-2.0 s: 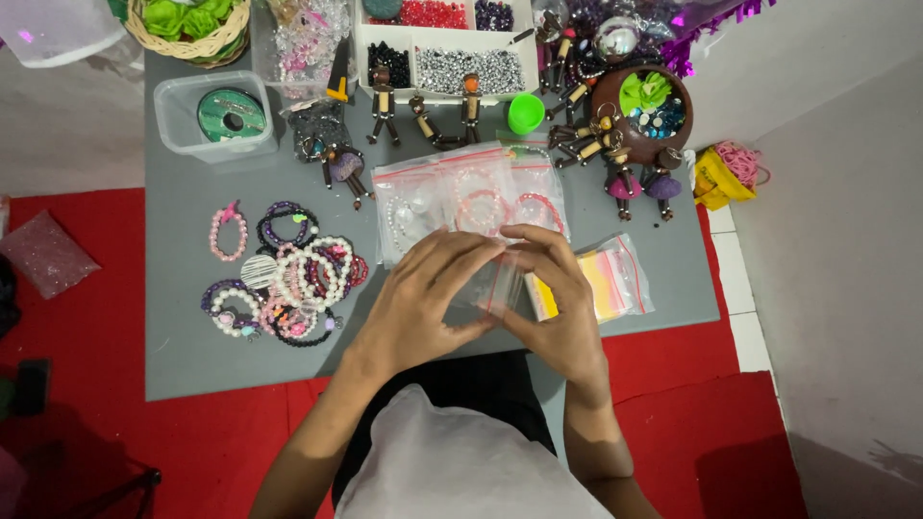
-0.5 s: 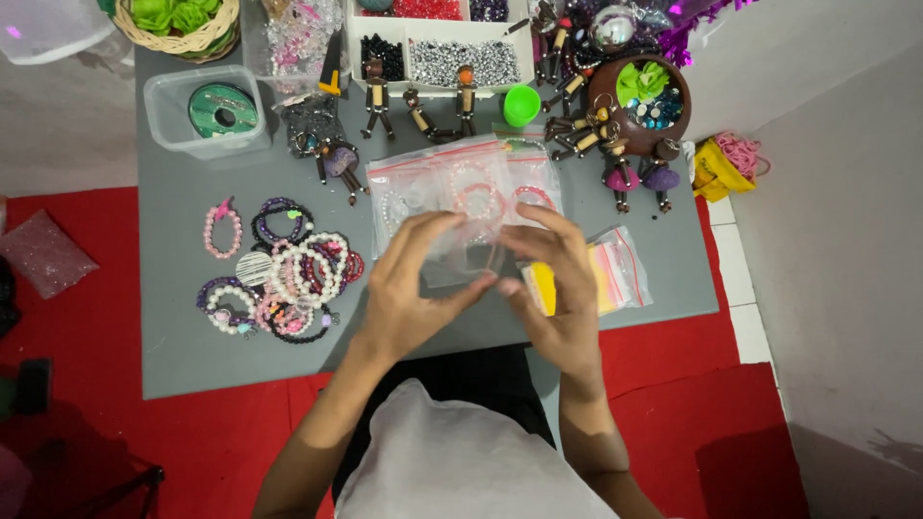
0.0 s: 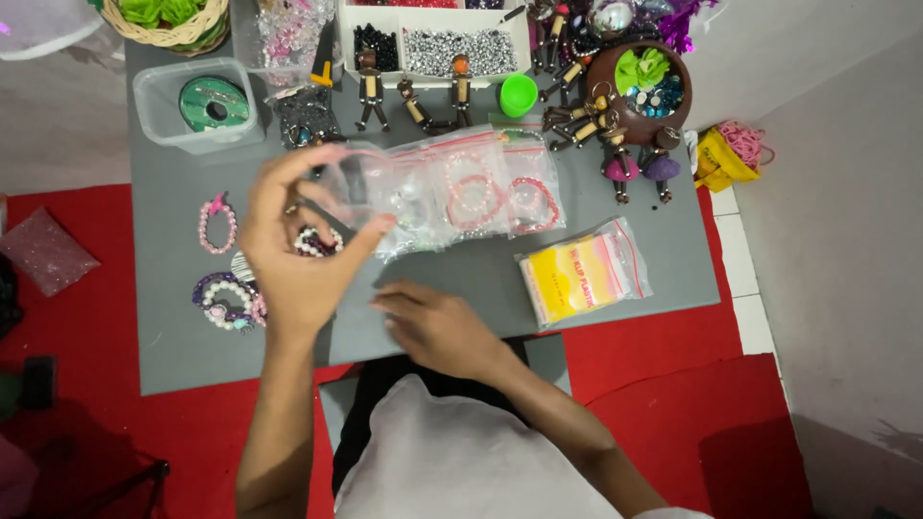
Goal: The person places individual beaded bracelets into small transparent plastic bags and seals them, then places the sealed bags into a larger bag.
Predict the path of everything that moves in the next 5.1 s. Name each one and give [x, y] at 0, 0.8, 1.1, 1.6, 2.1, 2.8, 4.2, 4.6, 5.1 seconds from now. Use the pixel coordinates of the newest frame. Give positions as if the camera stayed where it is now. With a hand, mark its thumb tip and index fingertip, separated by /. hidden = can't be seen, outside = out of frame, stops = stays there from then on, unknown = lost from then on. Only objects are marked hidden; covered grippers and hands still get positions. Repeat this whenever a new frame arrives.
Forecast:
small clear zip bag: [368, 185] [317, 171] [290, 168] [281, 167] [295, 168] [311, 188] [327, 205] [326, 208] [336, 213]
white pearl bead bracelet: [301, 268] [301, 268] [301, 268] [301, 272] [419, 235] [459, 197] [504, 229] [485, 200] [496, 209]
left hand: [390, 212]/[330, 155] [345, 194]/[278, 140] [321, 196]/[244, 137] [311, 189]/[239, 137] [307, 186]/[239, 140] [332, 207]/[276, 157] [351, 228]/[302, 179] [347, 228]/[300, 180] [356, 234]/[309, 184]
right hand: [395, 322]/[372, 304] [331, 333]/[303, 326] [333, 305]/[331, 304] [343, 281]/[331, 281] [419, 231]/[406, 236] [495, 176]/[486, 170] [504, 207]/[514, 203] [520, 178]/[499, 197] [531, 181]/[469, 189]

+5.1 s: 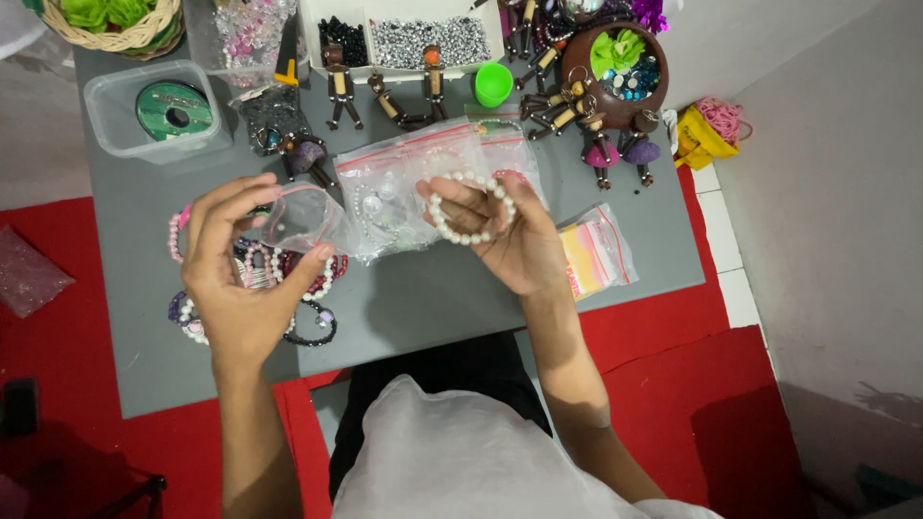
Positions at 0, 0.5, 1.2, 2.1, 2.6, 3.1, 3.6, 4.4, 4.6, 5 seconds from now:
small clear zip bag: [307, 221] [338, 234] [396, 255] [430, 236] [430, 236] [428, 234] [451, 232] [447, 220] [455, 219] [455, 226]
white pearl bead bracelet: [472, 208] [465, 226] [489, 199] [476, 223] [479, 223] [472, 226] [484, 215] [443, 218] [449, 225] [460, 223]
left hand: [331, 241]/[276, 192] [363, 260]/[311, 203] [441, 265]/[396, 211] [462, 246]/[419, 193] [467, 250]/[427, 196] [468, 249]/[422, 196] [482, 251]/[432, 193] [483, 226]/[426, 171] [498, 253]/[434, 173] [449, 213]/[449, 196]
right hand: [509, 175]/[445, 186] [496, 203]/[476, 233] [501, 181]/[503, 174] [500, 213]/[441, 182] [517, 221]/[467, 189] [514, 218]/[449, 198] [491, 199]/[464, 159] [455, 184]/[455, 174] [458, 181]/[459, 167] [456, 191]/[452, 183]

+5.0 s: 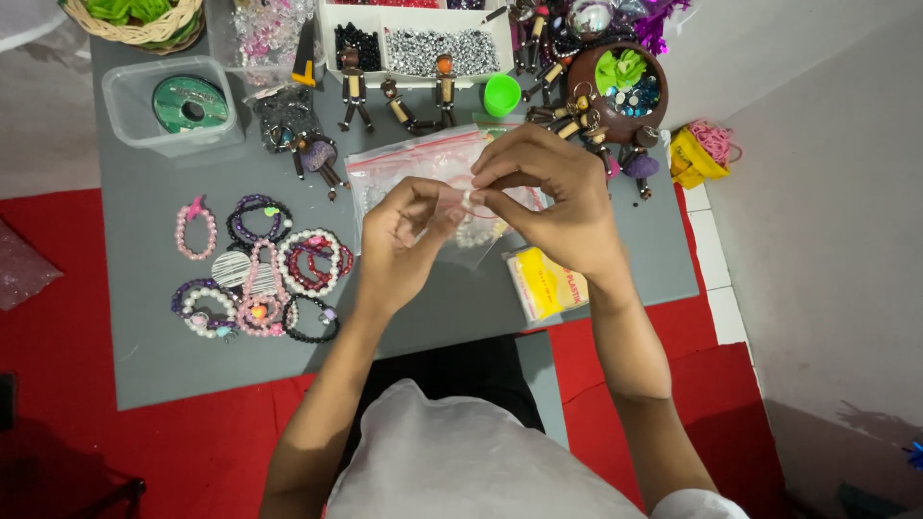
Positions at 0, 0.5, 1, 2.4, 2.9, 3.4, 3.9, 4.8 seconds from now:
small clear zip bag: [470, 223] [463, 224] [458, 213] [461, 207] [470, 222] [475, 224] [467, 235] [461, 243]
white pearl bead bracelet: [476, 221] [465, 239] [469, 224] [461, 227] [473, 237] [476, 238] [467, 245] [461, 251]
left hand: [463, 212]/[463, 196] [442, 188]/[435, 187] [415, 185]/[407, 179] [442, 247]/[433, 207] [452, 258]/[436, 204] [441, 223]/[443, 218] [441, 222]/[446, 229] [450, 231]/[453, 234]
right hand: [473, 190]/[471, 181] [507, 183]/[510, 149] [480, 234]/[475, 220] [496, 228]/[492, 198] [494, 206]/[500, 200] [500, 212]/[502, 203] [464, 242]/[477, 200] [457, 238]/[465, 233]

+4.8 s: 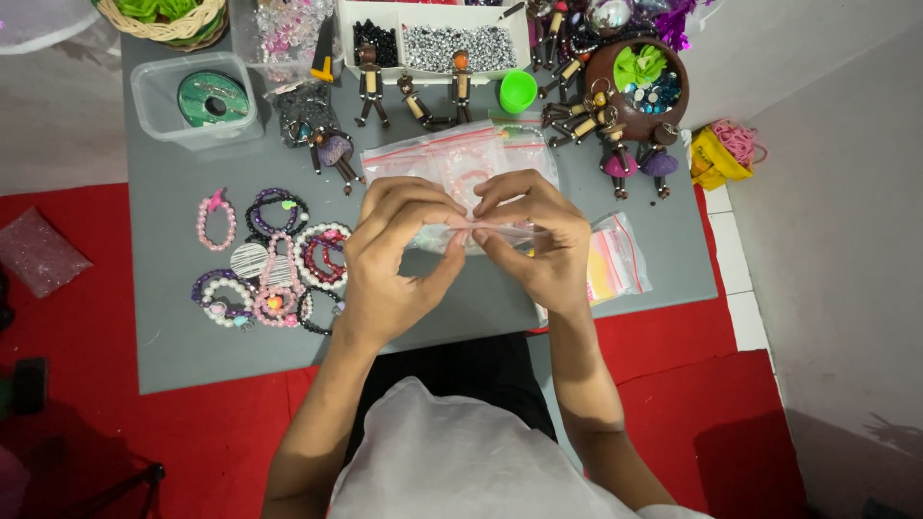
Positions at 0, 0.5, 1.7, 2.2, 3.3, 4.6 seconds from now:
small clear zip bag: [473, 234] [472, 239] [476, 235] [475, 245] [477, 223] [455, 199]
white pearl bead bracelet: [473, 242] [472, 249] [476, 242] [475, 252] [479, 227] [467, 225]
left hand: [462, 221]/[465, 224] [459, 229]/[461, 231] [450, 220]/[452, 224] [462, 237]/[463, 236] [451, 213]/[453, 212] [456, 232]/[446, 223]
right hand: [470, 229]/[477, 224] [465, 232]/[476, 232] [491, 227]/[496, 220] [480, 235]/[485, 236] [501, 214]/[502, 213] [487, 222]/[488, 223]

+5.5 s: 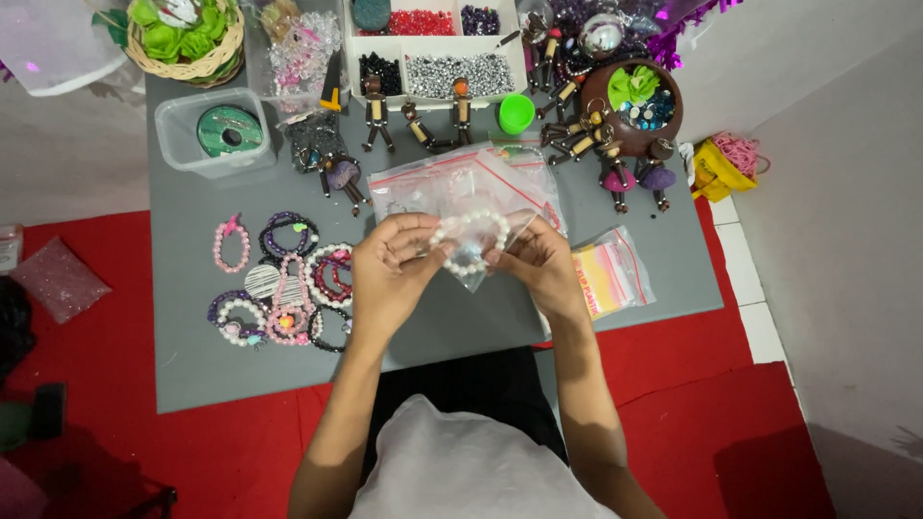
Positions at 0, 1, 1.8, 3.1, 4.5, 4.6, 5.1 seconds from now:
small clear zip bag: [479, 228] [462, 238] [463, 232] [450, 252] [548, 193] [548, 190] [439, 202]
white pearl bead bracelet: [472, 242] [451, 255] [455, 250] [456, 269] [542, 211] [545, 206] [442, 217]
left hand: [451, 245]/[434, 218] [446, 251]/[429, 222] [445, 253]/[435, 235] [445, 265]/[436, 256] [411, 249]/[403, 228] [411, 252]/[402, 232] [416, 261]/[406, 231]
right hand: [484, 259]/[495, 232] [483, 256]/[485, 235] [490, 245]/[492, 225] [483, 263]/[484, 247] [567, 225]/[575, 200] [571, 216]/[580, 188] [464, 218]/[477, 193]

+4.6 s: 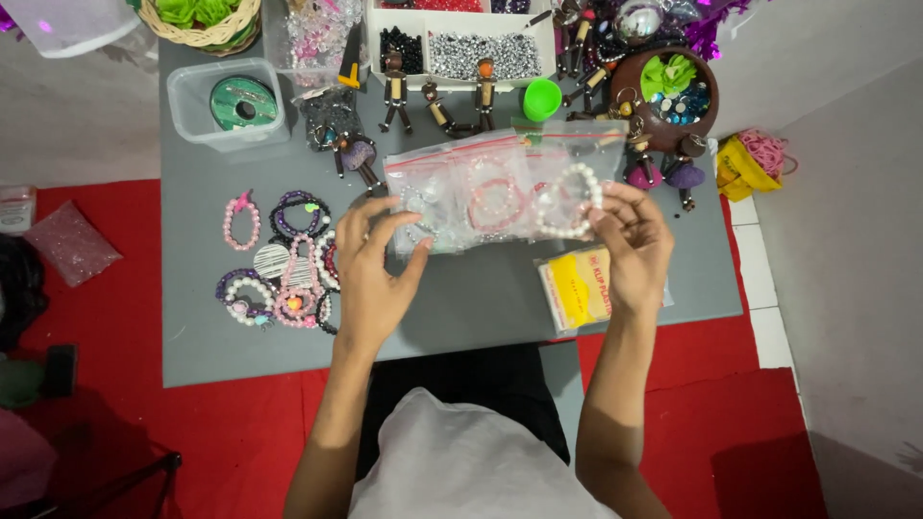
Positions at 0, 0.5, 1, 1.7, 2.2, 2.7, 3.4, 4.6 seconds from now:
small clear zip bag: [574, 183] [458, 190] stops
white pearl bead bracelet: [568, 200] [460, 206] [455, 215] [458, 208] stops
yellow-labelled pack of zip bags: [597, 284] [597, 284] [597, 284] [597, 284] [597, 284] [597, 279] [591, 283] [578, 289]
left hand: [426, 240]/[418, 220] [430, 249]/[422, 218] [456, 261]/[432, 211] [454, 245]/[440, 204] [462, 243]/[434, 202] [443, 258]/[419, 219] [432, 262]/[422, 229] [383, 250]/[366, 221]
right hand: [595, 212]/[607, 183] [482, 208]/[498, 182] [487, 209]/[487, 193] [638, 224]/[639, 215] [657, 276]/[669, 277] [665, 283]/[662, 277] [647, 282]/[645, 266] [621, 284]/[621, 273]

